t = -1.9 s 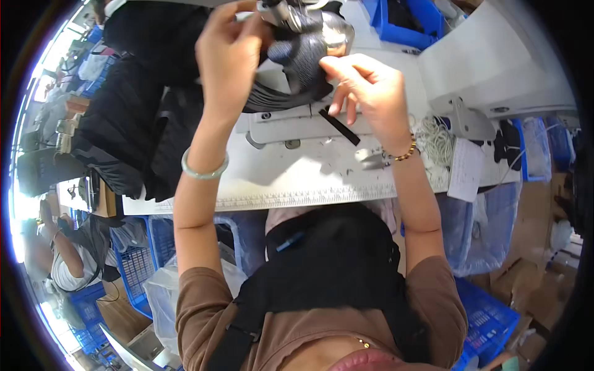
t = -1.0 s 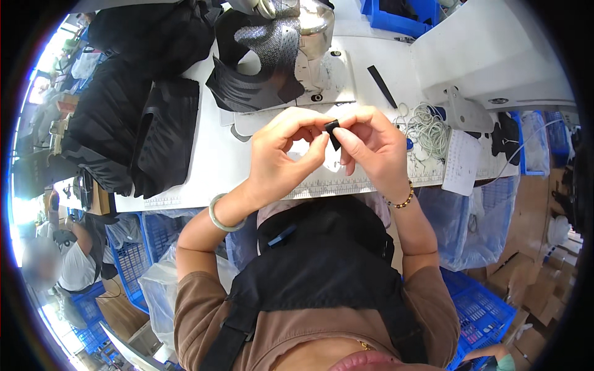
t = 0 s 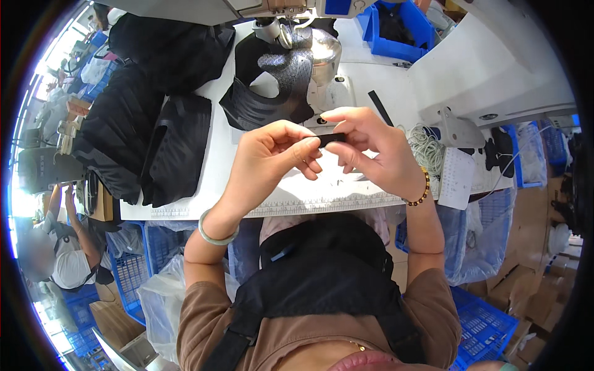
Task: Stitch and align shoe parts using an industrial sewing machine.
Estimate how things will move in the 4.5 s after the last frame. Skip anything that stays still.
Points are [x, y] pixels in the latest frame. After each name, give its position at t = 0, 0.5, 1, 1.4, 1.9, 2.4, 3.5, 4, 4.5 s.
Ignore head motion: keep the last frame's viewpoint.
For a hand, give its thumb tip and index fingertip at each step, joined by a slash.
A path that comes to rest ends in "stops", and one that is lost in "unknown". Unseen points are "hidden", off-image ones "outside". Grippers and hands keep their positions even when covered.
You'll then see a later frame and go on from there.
black shoe upper: [269, 83] [269, 83] [278, 94] [276, 95] [279, 93] [276, 95] [278, 106] [265, 100] [203, 131]
black webbing strip: [330, 139] [267, 81] [287, 61] [288, 60] [293, 57] [289, 54] hidden hidden hidden
left hand: [314, 143]/[317, 140] [250, 85]/[257, 89] [269, 59]/[270, 67] [273, 60]/[271, 69] [282, 55]/[281, 62] [276, 54]/[282, 58] [273, 53]/[278, 55] [265, 60]/[265, 67] [198, 176]/[205, 180]
right hand: [339, 144]/[330, 119] [314, 109]/[333, 87] [306, 99]/[312, 71] [308, 98]/[305, 69] [305, 97]/[302, 67] [303, 92]/[299, 61] [311, 95]/[329, 80] [308, 82]/[294, 62] [213, 123]/[219, 111]

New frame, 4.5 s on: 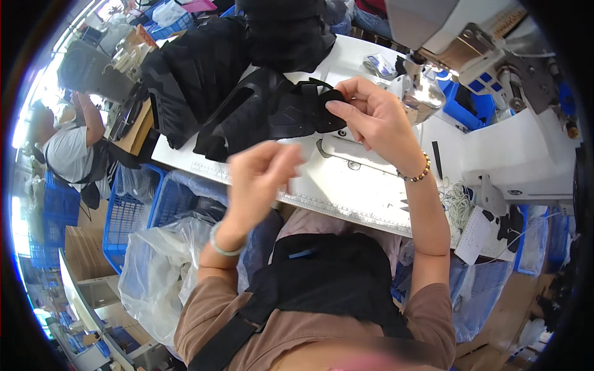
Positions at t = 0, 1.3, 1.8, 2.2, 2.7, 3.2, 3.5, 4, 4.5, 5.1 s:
black shoe upper: [302, 109] [259, 125] [157, 123] [164, 105] hidden hidden hidden hidden hidden hidden
black shoe upper: [237, 116] [237, 116] [237, 116] [237, 116] [237, 116] [241, 110] [290, 98] [384, 95] [387, 102] [384, 101]
left hand: [293, 146]/[293, 153] [214, 108]/[232, 97] [145, 132]/[153, 126] [145, 106]/[150, 103] [246, 132]/[228, 113] [200, 116]/[202, 121] [249, 121]/[269, 106] [384, 62]/[380, 73] [379, 56]/[380, 62] [391, 186]/[394, 182]
right hand: [331, 107]/[335, 100] [300, 212]/[274, 196] [182, 173]/[178, 162] [185, 183]/[179, 171] [289, 198]/[274, 189] [314, 188]/[303, 177] [318, 194]/[321, 146] [405, 115]/[389, 122] [407, 126]/[398, 131] [435, 165]/[440, 168]

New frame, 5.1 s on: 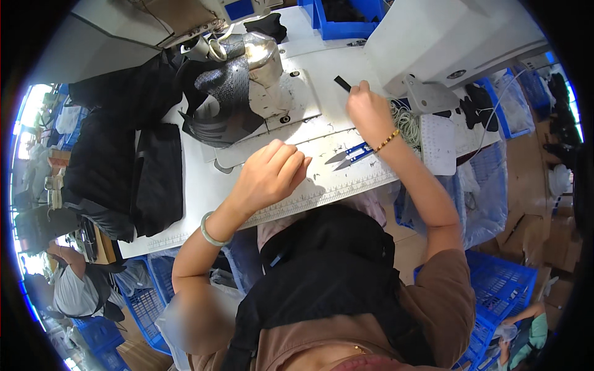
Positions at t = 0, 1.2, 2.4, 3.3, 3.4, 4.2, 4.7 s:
black webbing strip: [347, 87] [310, 131] hidden [231, 71] stops
left hand: [302, 160]/[299, 157] [304, 129]/[305, 119] [214, 123]/[218, 122] [216, 77]/[218, 86] [216, 76]/[219, 86] [221, 68]/[225, 73] [218, 66]/[226, 70]
right hand: [351, 99]/[358, 98] [313, 127]/[317, 122] [268, 126]/[278, 103] [256, 105]/[244, 75] [256, 105]/[244, 74] [254, 104]/[244, 72] [252, 100]/[244, 71]

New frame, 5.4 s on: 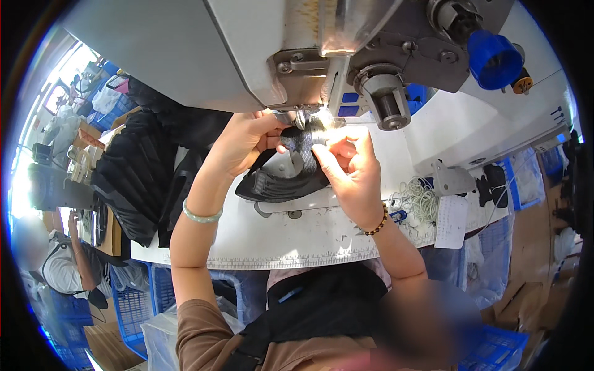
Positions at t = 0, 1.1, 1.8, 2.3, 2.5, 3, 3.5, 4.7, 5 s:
black shoe upper: [290, 167] [226, 224] [199, 223] [211, 221] [221, 233] [114, 221] [137, 189] hidden hidden
left hand: [290, 113]/[294, 119] [227, 210]/[222, 196] [227, 218]/[237, 216] [232, 224]/[241, 219] [226, 232]/[235, 215] [113, 236]/[119, 233] [124, 194]/[129, 193] [248, 233]/[250, 237] [243, 231]/[247, 237]
right hand: [317, 151]/[334, 136] [239, 196]/[239, 178] [217, 211]/[210, 203] [244, 233]/[235, 223] [255, 238]/[256, 222] [164, 263]/[157, 255] [163, 253]/[158, 241] [368, 80]/[386, 73] [370, 79]/[385, 71]

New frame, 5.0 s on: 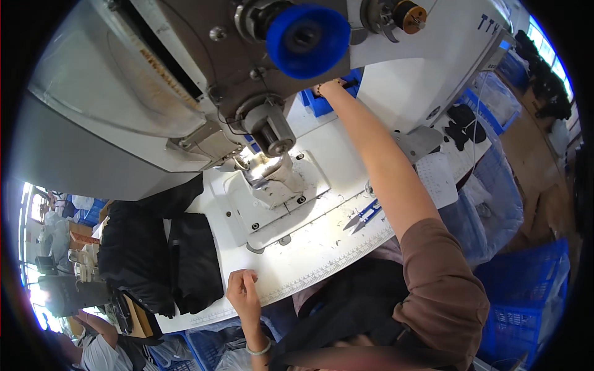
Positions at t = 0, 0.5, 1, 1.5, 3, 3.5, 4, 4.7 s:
black shoe upper: [196, 262] [196, 262] [196, 262] [196, 262] [196, 262] [191, 264] [253, 228] [255, 184]
bunch of black webbing strips: hidden hidden hidden [343, 97] [335, 154] stops
left hand: [247, 273]/[253, 276] [247, 273]/[253, 275] [247, 273]/[253, 276] [250, 274]/[255, 276] [198, 271]/[179, 268] [168, 278]/[163, 282] [213, 241]/[230, 236] [236, 145]/[242, 151]
right hand: [308, 84]/[319, 69] [314, 73]/[311, 62] [311, 67]/[308, 63] [322, 80]/[324, 71] [353, 187]/[352, 165] [313, 230]/[309, 217] [283, 270]/[282, 267] [268, 189]/[268, 200]

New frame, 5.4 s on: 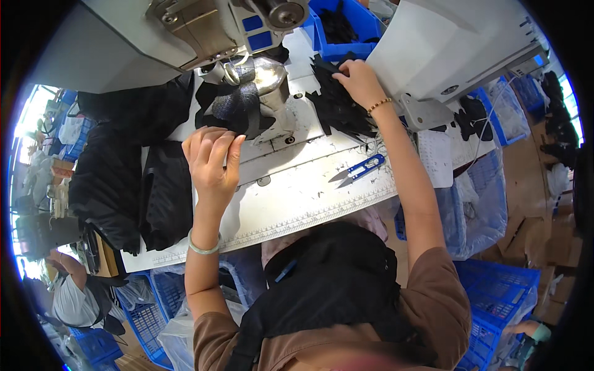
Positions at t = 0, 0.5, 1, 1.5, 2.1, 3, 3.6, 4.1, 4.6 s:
black shoe upper: [234, 107] [234, 107] [234, 107] [234, 107] [234, 107] [234, 107] [244, 127] stops
black webbing strip: hidden [311, 103] [309, 137] [306, 146] [290, 142] [276, 142] [246, 98] [241, 96] [244, 93]
left hand: [242, 138]/[234, 136] [287, 144]/[297, 117] [286, 139]/[298, 130] [300, 148]/[300, 132] [286, 142]/[286, 131] [258, 148]/[262, 145] [227, 104]/[230, 109] [226, 99]/[229, 107] [233, 96]/[231, 104]
right hand: [340, 69]/[343, 69] [327, 114]/[320, 110] [321, 150]/[317, 142] [311, 143]/[312, 135] [295, 141]/[304, 129] [291, 153]/[282, 126] [272, 119]/[277, 103] [268, 124]/[255, 99] [270, 126]/[254, 100]

